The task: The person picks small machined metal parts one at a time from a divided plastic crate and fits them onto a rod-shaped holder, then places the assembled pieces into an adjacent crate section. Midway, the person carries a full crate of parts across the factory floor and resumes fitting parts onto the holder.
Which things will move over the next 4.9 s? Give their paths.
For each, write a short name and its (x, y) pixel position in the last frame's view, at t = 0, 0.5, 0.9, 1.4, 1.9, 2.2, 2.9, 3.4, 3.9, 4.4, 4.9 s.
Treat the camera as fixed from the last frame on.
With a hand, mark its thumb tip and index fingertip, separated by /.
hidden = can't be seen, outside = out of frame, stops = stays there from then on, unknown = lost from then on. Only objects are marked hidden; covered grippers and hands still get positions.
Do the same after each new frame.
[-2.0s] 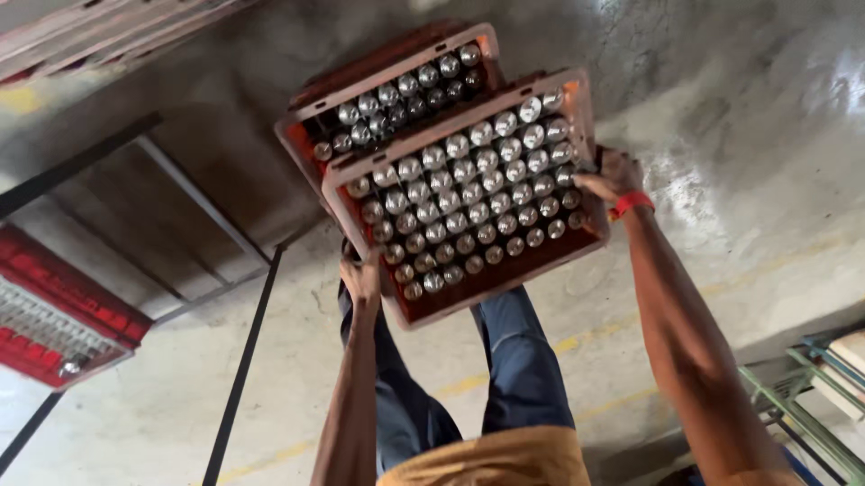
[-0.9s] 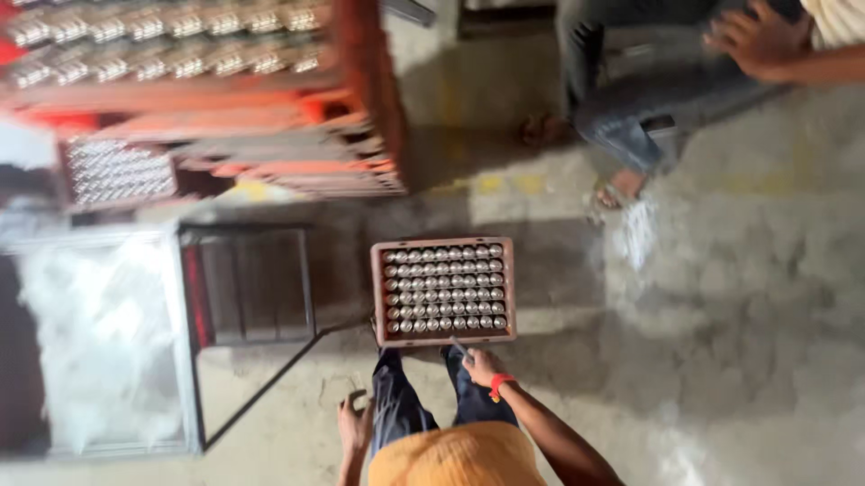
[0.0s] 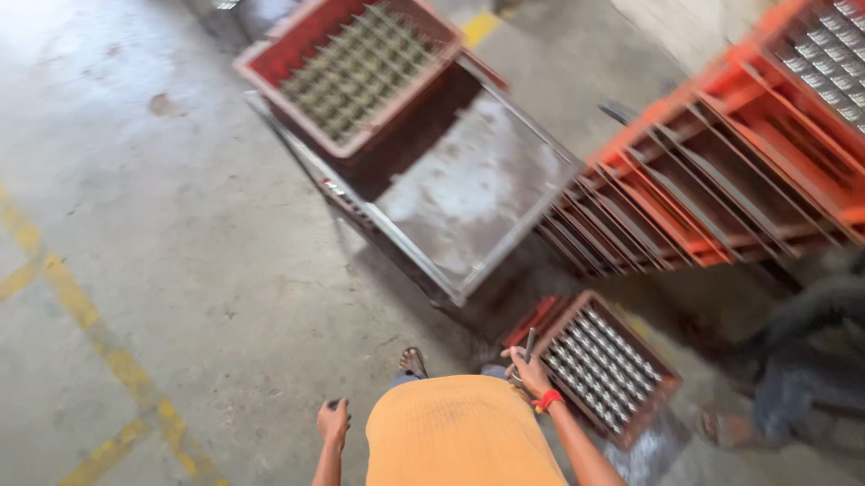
orange crate with grid dividers: (351, 74) (351, 74) (363, 74) (464, 184) (485, 204) (480, 198) stops
rod-shaped metal holder with pins: (526, 354) (439, 199) (407, 125) hidden hidden hidden hidden hidden hidden outside outside
small dark metal gauge: (334, 404) (307, 342) (250, 309) (295, 260) (342, 208) (371, 175) (140, 275) (83, 191) (9, 113) outside outside
left hand: (350, 382)/(346, 386) (318, 319)/(311, 321) (263, 285)/(253, 290) (375, 161)/(375, 151) (397, 182)/(400, 180) (378, 174)/(382, 164) (155, 253)/(146, 262) (90, 167)/(85, 177) (22, 92)/(17, 103) outside outside
right hand: (505, 334)/(493, 343) (422, 167)/(414, 180) (382, 112)/(391, 132) (484, 241)/(484, 249) (512, 252)/(520, 263) (549, 249)/(549, 268) (225, 165)/(229, 159) (157, 104)/(169, 108) outside outside outside

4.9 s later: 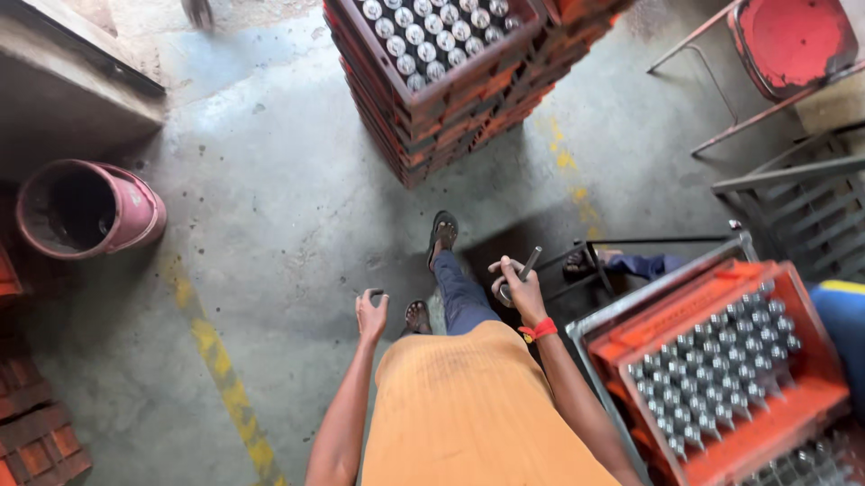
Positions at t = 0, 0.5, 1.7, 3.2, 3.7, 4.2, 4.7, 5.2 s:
red crate full of metal parts: (435, 34) (435, 34) (412, 122) outside outside outside outside outside
rod-shaped metal holder with pins: (520, 274) (491, 158) (445, 231) hidden hidden hidden outside outside
small dark metal gauge: (376, 296) (343, 220) hidden hidden hidden hidden hidden hidden
left hand: (392, 277)/(383, 270) (356, 211)/(346, 202) (402, 5)/outside outside outside outside outside outside
right hand: (502, 252)/(489, 268) (493, 124)/(483, 141) (414, 216)/(416, 219) outside outside outside outside outside

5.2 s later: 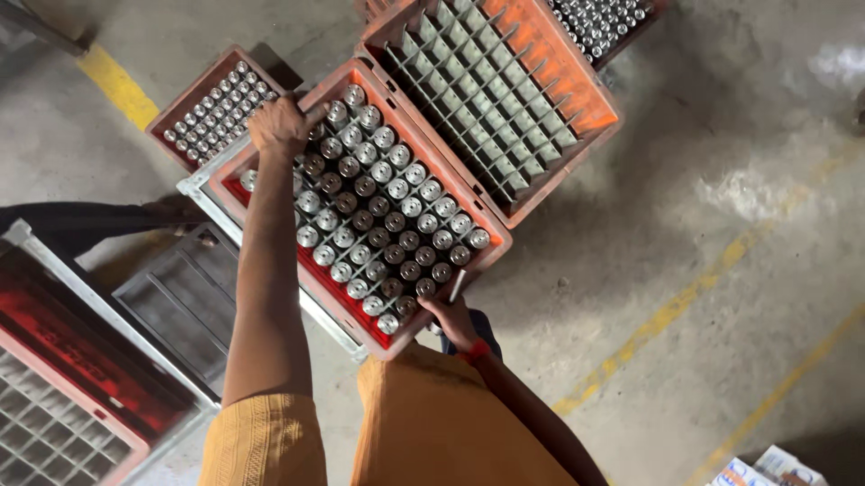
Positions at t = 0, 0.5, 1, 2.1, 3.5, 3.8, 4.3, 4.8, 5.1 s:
orange crate with grid dividers: (489, 101) (489, 101) (489, 101) (473, 93) (484, 88) stops
rod-shaped metal holder with pins: (454, 290) (577, 245) (647, 72) (541, 28) (557, 133) (544, 148) (533, 152) (538, 131) (544, 122)
machined steel cylinder: (478, 239) (478, 239) (478, 239) (478, 239) (478, 239) (478, 239) (463, 234) (456, 200) (521, 181)
left hand: (341, 100)/(294, 92) (332, 304)/(301, 308) (393, 268)/(377, 266) (394, 259)/(383, 269) (466, 254)/(448, 225) (466, 251)/(449, 233) (445, 259)/(444, 238) (467, 206)/(445, 205) (515, 194)/(499, 193)
right hand: (416, 291)/(420, 294) (548, 243)/(539, 246) (622, 54)/(602, 72) (520, 52)/(513, 42) (547, 133)/(526, 147) (532, 176)/(511, 160) (527, 183)/(505, 171) (532, 165)/(515, 148) (541, 159)/(520, 141)

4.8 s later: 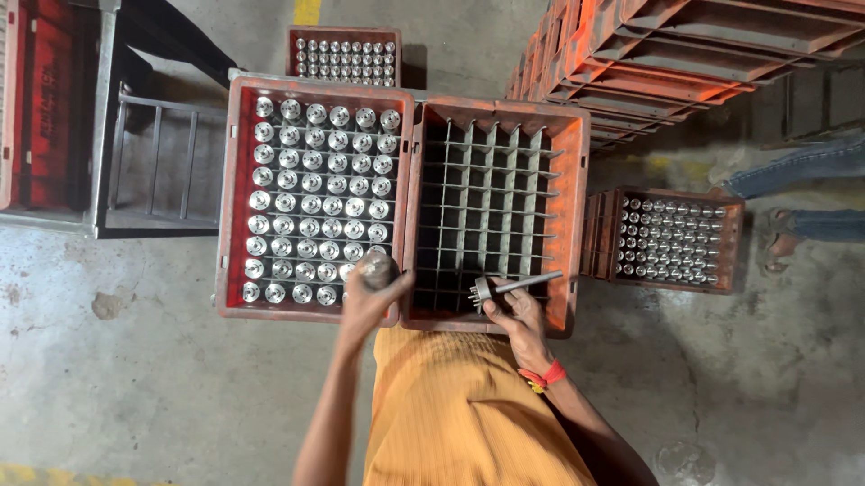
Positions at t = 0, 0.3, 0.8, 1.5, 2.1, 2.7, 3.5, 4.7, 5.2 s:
rod-shaped metal holder with pins: (512, 285) (515, 282) (512, 283) (502, 292) (539, 283) (510, 290) (523, 291) (524, 286) (505, 282)
machined steel cylinder: (376, 267) (442, 304) (459, 306) (457, 310) (425, 301) stops
machined steel cylinder: (376, 277) (376, 277) (376, 277) (376, 277) (376, 277) (354, 282) (471, 310) (429, 278) (429, 278)
left hand: (406, 283)/(395, 266) (451, 311)/(440, 299) (466, 316)/(454, 305) (467, 328)/(455, 303) (411, 319)/(408, 308) (360, 294)/(341, 270) (471, 321)/(466, 304) (391, 304)/(393, 294) (383, 265)/(362, 247)
right hand: (483, 304)/(487, 279) (484, 305)/(487, 278) (483, 310)/(485, 281) (474, 320)/(474, 290) (514, 297)/(519, 275) (488, 310)/(490, 289) (499, 316)/(499, 288) (500, 301)/(499, 283) (481, 300)/(483, 281)

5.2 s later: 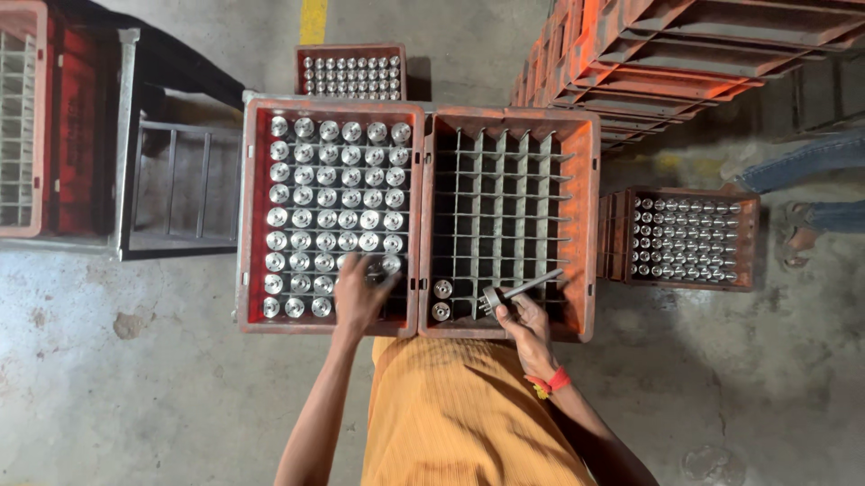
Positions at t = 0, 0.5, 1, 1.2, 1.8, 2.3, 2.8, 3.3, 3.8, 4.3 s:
rod-shaped metal holder with pins: (519, 289) (510, 284) (524, 293) (558, 272) (549, 292) (528, 289) (520, 278) (527, 290) (573, 273) (547, 291)
machined steel cylinder: (391, 265) (436, 298) (488, 318) (461, 302) (449, 253) (449, 253) (449, 253) (449, 253) (449, 253) (444, 247)
machined steel cylinder: (392, 243) (392, 243) (392, 243) (392, 243) (392, 243) (393, 243) (440, 299) (489, 317) (465, 311) (467, 310)
left hand: (396, 277)/(375, 259) (455, 306)/(444, 298) (500, 335)/(490, 309) (478, 315)/(458, 289) (419, 302)/(424, 283) (408, 251)/(388, 226) (458, 304)/(447, 290) (502, 335)/(495, 309) (456, 319)/(459, 298) (460, 250)/(446, 233)
right hand: (496, 308)/(497, 289) (488, 309)/(487, 288) (504, 327)/(501, 300) (530, 294)/(532, 274) (525, 307)/(527, 290) (504, 307)/(504, 290) (499, 303)/(499, 281) (507, 324)/(501, 297) (545, 291)/(547, 273) (519, 310)/(524, 291)

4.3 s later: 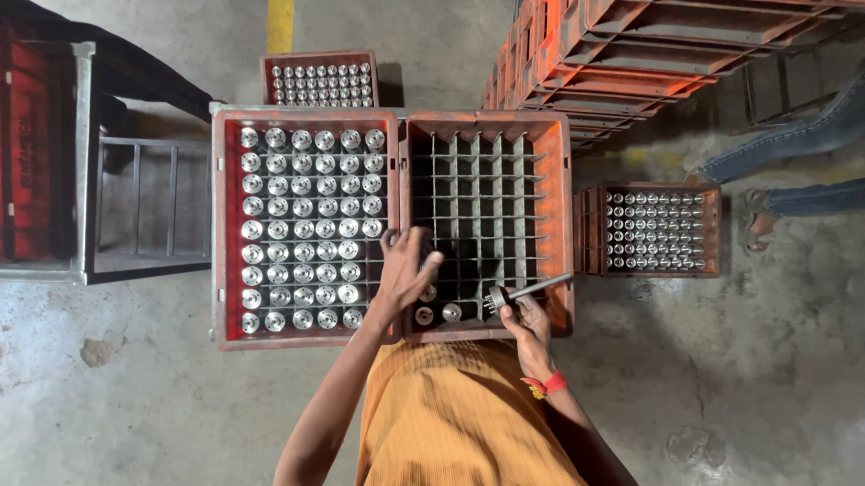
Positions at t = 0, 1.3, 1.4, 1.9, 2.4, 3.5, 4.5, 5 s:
rod-shaped metal holder with pins: (527, 289) (498, 277) (497, 276) (516, 283) (554, 279) (505, 303) (568, 270) (551, 301)
machined steel cylinder: (423, 251) (426, 271) stops
machined steel cylinder: (372, 228) (426, 303) (449, 313) (465, 319) (449, 291) stops
machined steel cylinder: (372, 205) (372, 205) (372, 205) (372, 205) (372, 205) (367, 251) (442, 284) (447, 270)
left hand: (440, 253)/(424, 237) (436, 309)/(425, 286) (454, 327)/(448, 312) (482, 340)/(466, 316) (418, 310)/(419, 295) (389, 266)/(391, 251) (453, 299)/(434, 264) (392, 236)/(389, 222)
right hand: (501, 309)/(504, 290) (476, 305)/(475, 284) (477, 307)/(476, 284) (499, 310)/(495, 287) (527, 298)/(530, 280) (480, 322)/(484, 300) (536, 288)/(540, 268) (525, 316)/(529, 297)

